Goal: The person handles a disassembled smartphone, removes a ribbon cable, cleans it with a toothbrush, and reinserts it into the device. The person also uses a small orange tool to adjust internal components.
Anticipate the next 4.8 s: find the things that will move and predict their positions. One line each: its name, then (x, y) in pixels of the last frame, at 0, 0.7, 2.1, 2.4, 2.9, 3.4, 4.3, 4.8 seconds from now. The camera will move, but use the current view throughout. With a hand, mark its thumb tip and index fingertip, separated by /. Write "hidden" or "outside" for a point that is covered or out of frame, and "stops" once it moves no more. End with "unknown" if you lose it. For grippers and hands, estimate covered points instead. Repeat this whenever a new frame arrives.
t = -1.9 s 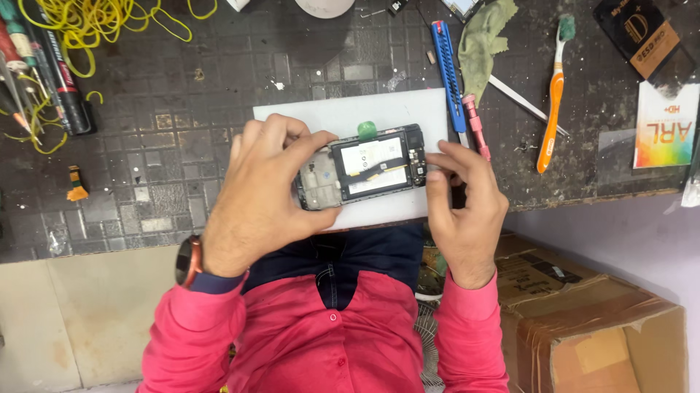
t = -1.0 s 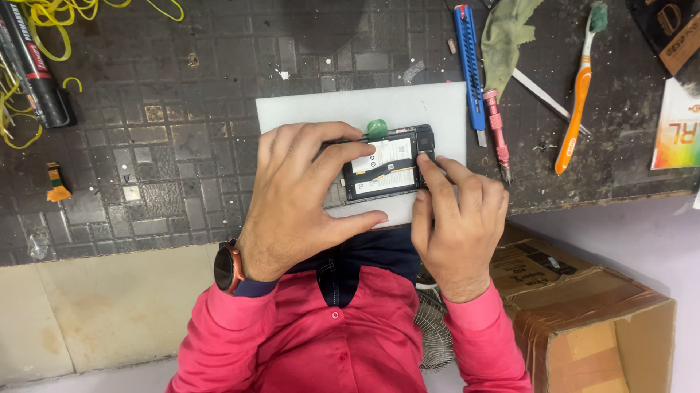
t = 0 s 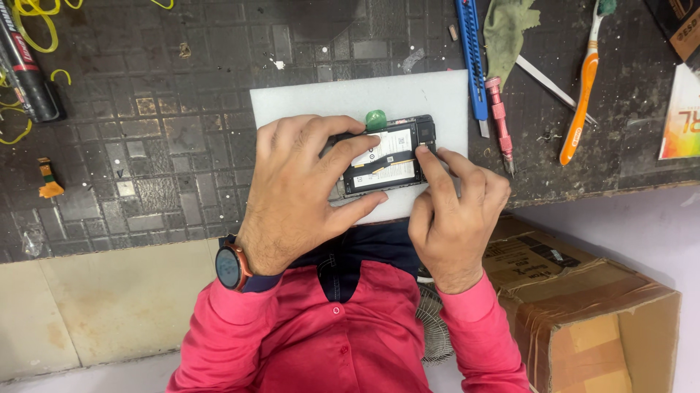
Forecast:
left hand: (380, 198)/(370, 140) (380, 199)/(371, 126) (378, 208)/(378, 121) (378, 200)/(374, 113) (374, 195)/(370, 121) (364, 167)/(373, 146) (363, 173)/(365, 150) (363, 172)/(364, 150)
right hand: (433, 190)/(423, 150) (430, 186)/(433, 148) (437, 183)/(452, 129) (427, 200)/(444, 130) (432, 166)/(440, 139) (426, 164)/(438, 150) (418, 170)/(427, 152) (429, 164)/(430, 153)

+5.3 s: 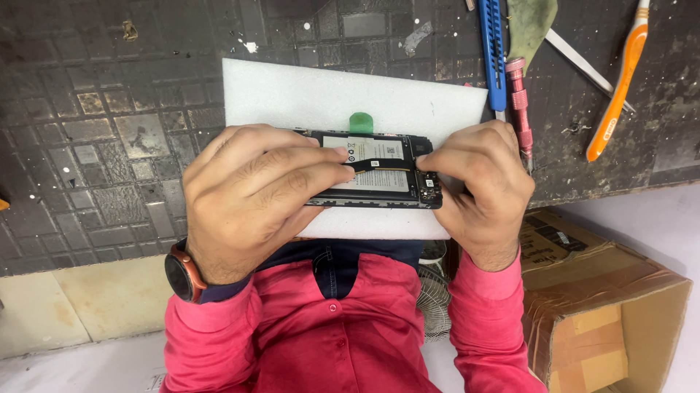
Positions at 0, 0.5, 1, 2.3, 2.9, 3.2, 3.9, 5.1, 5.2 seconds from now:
disassembled black smartphone: (352, 168) (352, 170) (351, 171) (350, 174) (352, 181) (367, 214) (400, 235) stops
left hand: (342, 187)/(340, 164) (341, 191)/(339, 170) (338, 194)/(339, 169) (337, 195)/(338, 174) (338, 194)/(344, 182) (336, 220)/(341, 209) (371, 286)/(347, 253) (386, 278)/(385, 280) (388, 277)/(387, 279)
right hand: (417, 166)/(431, 156) (417, 161)/(439, 146) (414, 167)/(423, 154) (420, 181)/(438, 191) (412, 174)/(443, 161) (413, 198)/(442, 200) (440, 254)/(476, 268) (397, 302)/(438, 277) (397, 302)/(438, 275)

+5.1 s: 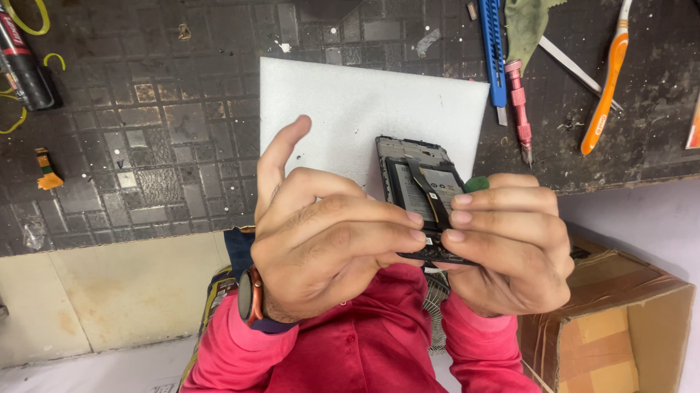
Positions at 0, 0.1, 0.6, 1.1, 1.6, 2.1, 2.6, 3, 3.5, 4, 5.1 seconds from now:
disassembled black smartphone: (424, 194) (424, 195) (427, 199) (414, 210) (415, 219) (417, 162) (408, 148) stops
left hand: (411, 240)/(414, 232) (412, 239)/(415, 231) (401, 241)/(407, 238) (382, 280)/(382, 270) (342, 309)/(332, 256) (313, 202)/(302, 195) (303, 186)/(296, 182) (300, 176)/(292, 176) (304, 179)/(294, 179) (306, 183)/(299, 187) (313, 203)/(304, 207)
right hand: (422, 257)/(457, 237) (422, 257)/(457, 234) (431, 260)/(503, 230) (416, 200)/(452, 202) (417, 199)/(455, 211) (439, 176)/(447, 181) (418, 174)/(419, 176) (404, 185)/(415, 179) (406, 187)/(417, 193) (412, 183)/(453, 163) (413, 179)/(478, 154)

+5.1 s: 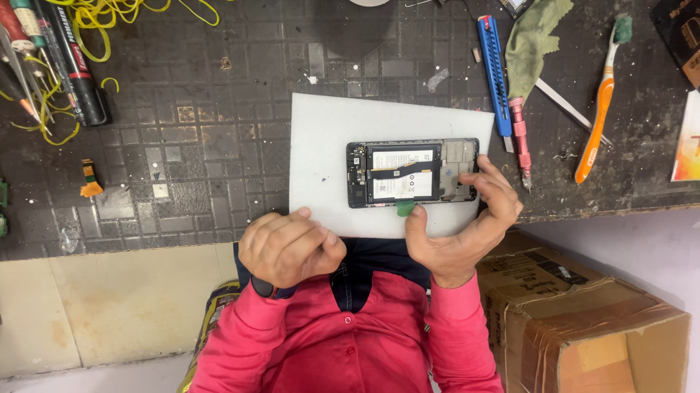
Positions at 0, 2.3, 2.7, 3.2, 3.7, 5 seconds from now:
left hand: (329, 221)/(321, 225) (326, 218)/(316, 223) (325, 217)/(316, 221) (327, 217)/(318, 221) (329, 215)/(321, 219) (359, 181)/(354, 162)

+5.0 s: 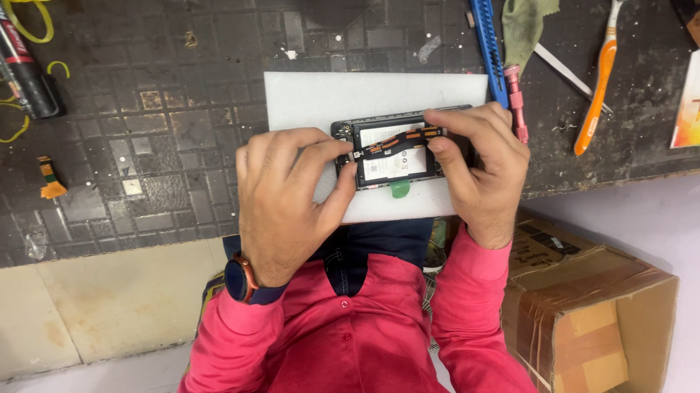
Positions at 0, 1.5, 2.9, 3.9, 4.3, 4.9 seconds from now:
black and gold ribbon cable: (400, 140) (409, 145) (508, 133) (418, 143) (394, 149) (389, 147)
right hand: (424, 137)/(435, 114) (445, 135)/(466, 140) (494, 132)/(510, 126) (391, 146)/(405, 130) (376, 155)/(381, 138) (374, 148)/(378, 137)

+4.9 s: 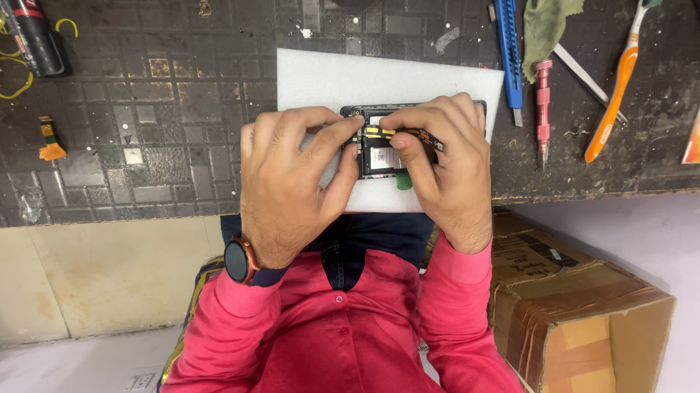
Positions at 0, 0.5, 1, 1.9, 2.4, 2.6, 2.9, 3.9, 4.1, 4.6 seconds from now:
disassembled black smartphone: (413, 140) (415, 139) (414, 138) (413, 136) (413, 130) (413, 132) (406, 103) (406, 88) stops
white foam pad: (386, 133) (386, 133) (386, 133) (386, 133) (386, 133) (386, 133) (386, 133) (386, 121) (386, 116) (389, 115)
black and gold ribbon cable: (402, 131) (402, 128) (404, 129) (411, 145) (410, 150) (412, 141) (429, 141) (408, 171) (409, 164) (409, 151)
left hand: (350, 150)/(355, 118) (352, 150)/(358, 117) (352, 149)/(359, 121) (382, 183)/(361, 94) (379, 176)/(366, 90) (381, 171)/(367, 89) (378, 147)/(359, 58) (362, 144)/(355, 48) (363, 130)/(355, 28) (362, 127)/(350, 0)
right hand: (386, 131)/(391, 121) (382, 132)/(392, 113) (384, 135)/(396, 116) (412, 158)/(448, 153) (408, 159)/(444, 147) (406, 156)/(439, 154) (435, 145)/(459, 147) (425, 174)/(425, 168) (425, 170)/(423, 159) (421, 160)/(423, 142)

